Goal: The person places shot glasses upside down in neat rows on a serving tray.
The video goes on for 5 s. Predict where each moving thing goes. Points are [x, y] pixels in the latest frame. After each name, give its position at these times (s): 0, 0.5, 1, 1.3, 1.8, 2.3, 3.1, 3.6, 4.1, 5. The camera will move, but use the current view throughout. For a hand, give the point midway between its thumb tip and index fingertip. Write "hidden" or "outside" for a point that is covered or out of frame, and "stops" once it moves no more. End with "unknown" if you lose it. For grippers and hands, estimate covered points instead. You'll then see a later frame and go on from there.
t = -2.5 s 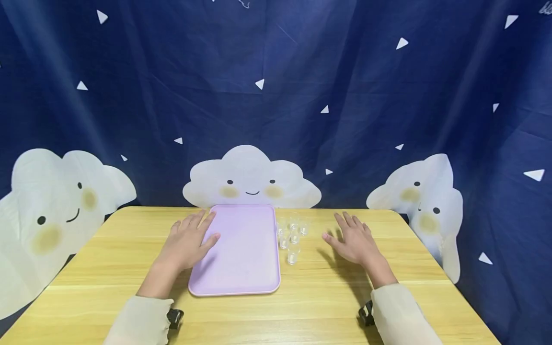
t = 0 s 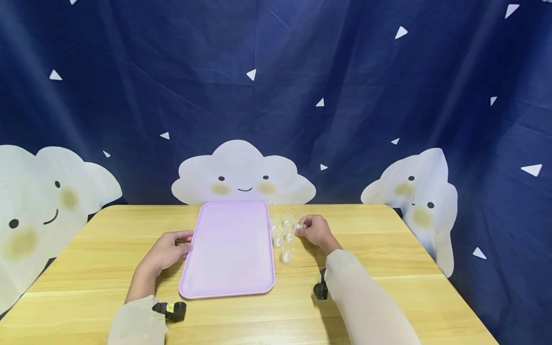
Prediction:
clear shot glass: [300, 223] [304, 222] [301, 205] [289, 199] [263, 194] [242, 205] [225, 218] [218, 223] [213, 226] [213, 228]
right hand: [298, 232] [301, 227] [299, 212] [288, 207] [262, 203] [243, 209] [220, 218] [213, 220] [205, 223] [219, 206]

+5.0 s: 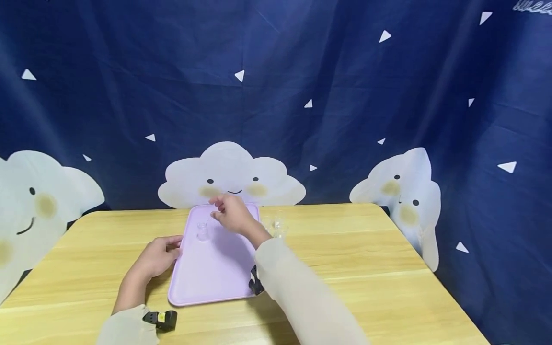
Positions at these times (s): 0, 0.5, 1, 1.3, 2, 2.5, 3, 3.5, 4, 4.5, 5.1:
clear shot glass: [281, 234] [281, 234] [281, 234] [281, 234] [281, 234] [281, 234] [281, 234] [281, 233] [283, 231] [287, 223] [276, 211]
right hand: [208, 209] [234, 198] [263, 201] [278, 209] [289, 233] [287, 239] [282, 242] [278, 239] [280, 239] [285, 229] [274, 218]

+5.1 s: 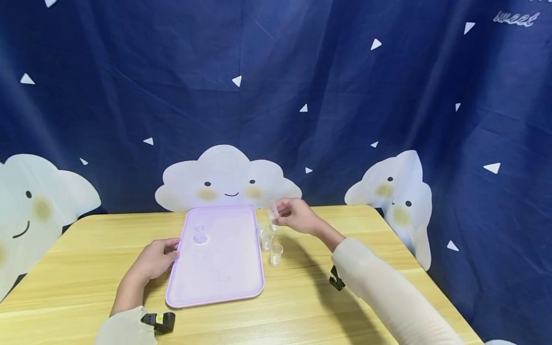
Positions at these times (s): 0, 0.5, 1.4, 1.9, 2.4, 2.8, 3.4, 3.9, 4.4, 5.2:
clear shot glass: [273, 212] [249, 212] [223, 212] [223, 221] [222, 228] [221, 230] stops
right hand: [271, 219] [246, 217] [226, 217] [222, 221] [219, 225] [217, 227] [215, 227] [216, 226] [230, 211] [271, 207]

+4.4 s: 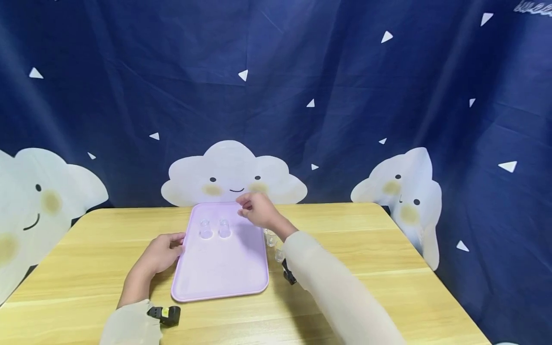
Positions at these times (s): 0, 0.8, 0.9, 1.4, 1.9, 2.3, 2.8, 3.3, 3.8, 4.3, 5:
clear shot glass: [279, 220] [279, 220] [279, 220] [279, 220] [281, 219] [280, 220] [281, 220] [285, 213] [283, 200] [277, 192] [261, 195]
right hand: [235, 208] [276, 204] [278, 205] [281, 215] [279, 223] [278, 224] [277, 224] [280, 218] [281, 206] [276, 198] [260, 203]

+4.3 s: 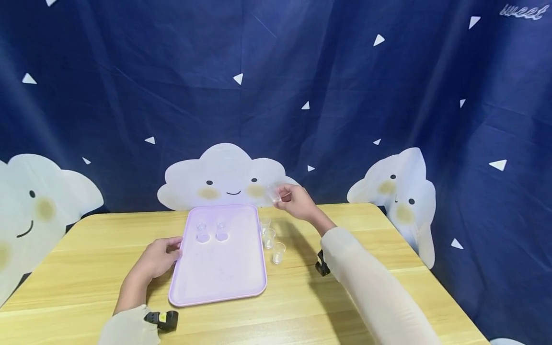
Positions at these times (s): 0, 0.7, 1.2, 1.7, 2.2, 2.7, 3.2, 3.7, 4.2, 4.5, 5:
clear shot glass: [274, 194] [258, 197] [244, 207] [241, 220] [239, 226] stops
right hand: [273, 200] [257, 205] [244, 209] [236, 217] [235, 223] [235, 225] [245, 216] [267, 220] [286, 239] [282, 256] [274, 262]

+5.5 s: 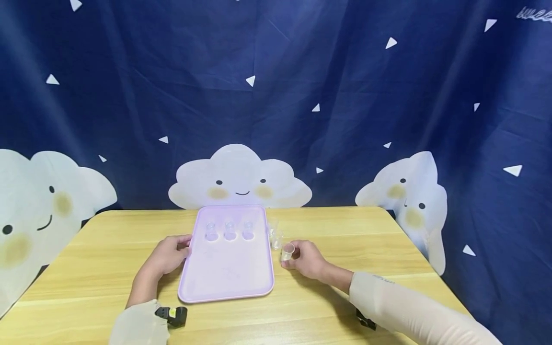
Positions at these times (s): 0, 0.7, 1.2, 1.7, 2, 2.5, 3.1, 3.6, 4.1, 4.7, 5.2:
clear shot glass: [287, 252] [285, 251] [265, 248] [243, 244] [233, 241] [217, 236] [216, 234] [213, 237] [211, 241] [209, 244] [210, 246]
right hand: [280, 262] [280, 260] [262, 252] [243, 249] [234, 244] [220, 239] [213, 231] [208, 234] [204, 236] [203, 241] [212, 232]

